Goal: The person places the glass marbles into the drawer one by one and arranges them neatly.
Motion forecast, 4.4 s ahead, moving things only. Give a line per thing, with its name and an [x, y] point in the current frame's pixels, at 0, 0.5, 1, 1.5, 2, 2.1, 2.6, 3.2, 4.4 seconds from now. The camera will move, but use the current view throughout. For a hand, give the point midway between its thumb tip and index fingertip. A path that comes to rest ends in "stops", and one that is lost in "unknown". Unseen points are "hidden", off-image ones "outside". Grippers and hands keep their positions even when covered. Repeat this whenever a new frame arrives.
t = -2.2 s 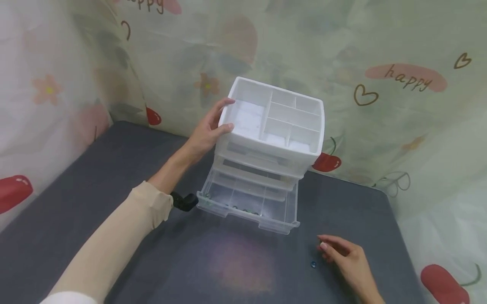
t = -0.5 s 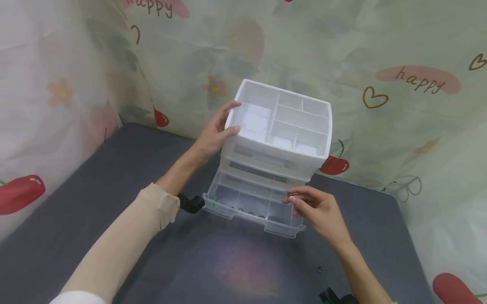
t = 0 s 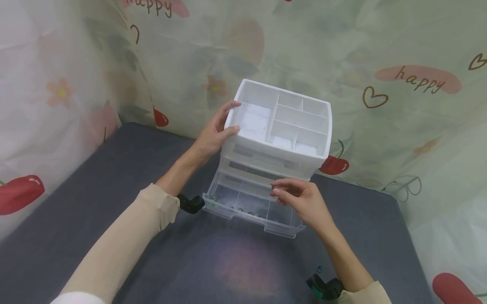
greenish glass marble: [273, 189] [258, 187] [254, 188] [251, 195] [247, 195] hidden hidden hidden hidden
right hand: [272, 188] [256, 185] [252, 186] [251, 192] [250, 191] [251, 189] [256, 185] [275, 190] [312, 219]

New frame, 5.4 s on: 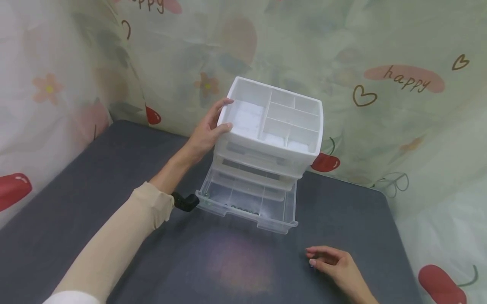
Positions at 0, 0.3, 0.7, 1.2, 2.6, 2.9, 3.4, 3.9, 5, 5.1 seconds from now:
blue glass marble: [311, 265] [312, 264] [310, 263] [311, 257] [304, 220] [298, 208] [277, 194] [257, 185] [239, 192] [237, 197]
right hand: [305, 251] [307, 256] [305, 256] [307, 251] [302, 217] [297, 207] [276, 194] [257, 185] [239, 190] [239, 191]

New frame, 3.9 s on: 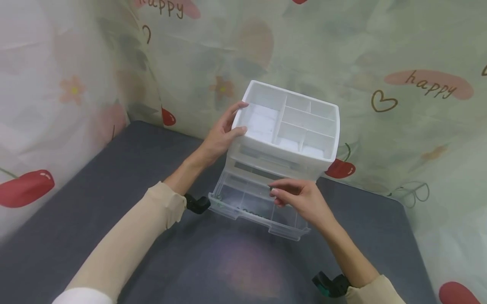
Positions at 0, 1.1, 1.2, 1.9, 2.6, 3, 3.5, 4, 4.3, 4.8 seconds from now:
blue glass marble: [271, 189] [251, 196] [250, 201] hidden hidden hidden hidden hidden hidden hidden
right hand: [270, 189] [251, 193] [251, 194] [256, 187] [261, 203] [259, 217] [257, 225] [253, 223] [258, 218] [261, 211]

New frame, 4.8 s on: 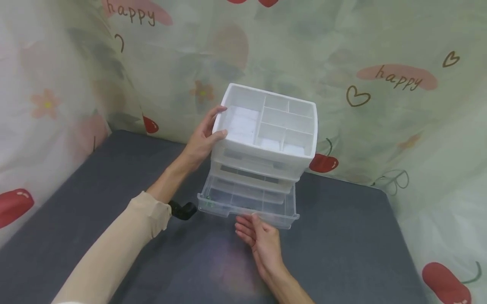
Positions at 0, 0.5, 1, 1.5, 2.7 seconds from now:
clear plastic drawer with dividers: [249, 204] [250, 195] [251, 188] [252, 182] [252, 177]
right hand: [247, 211] [248, 200] [248, 190] [250, 184] [251, 178]

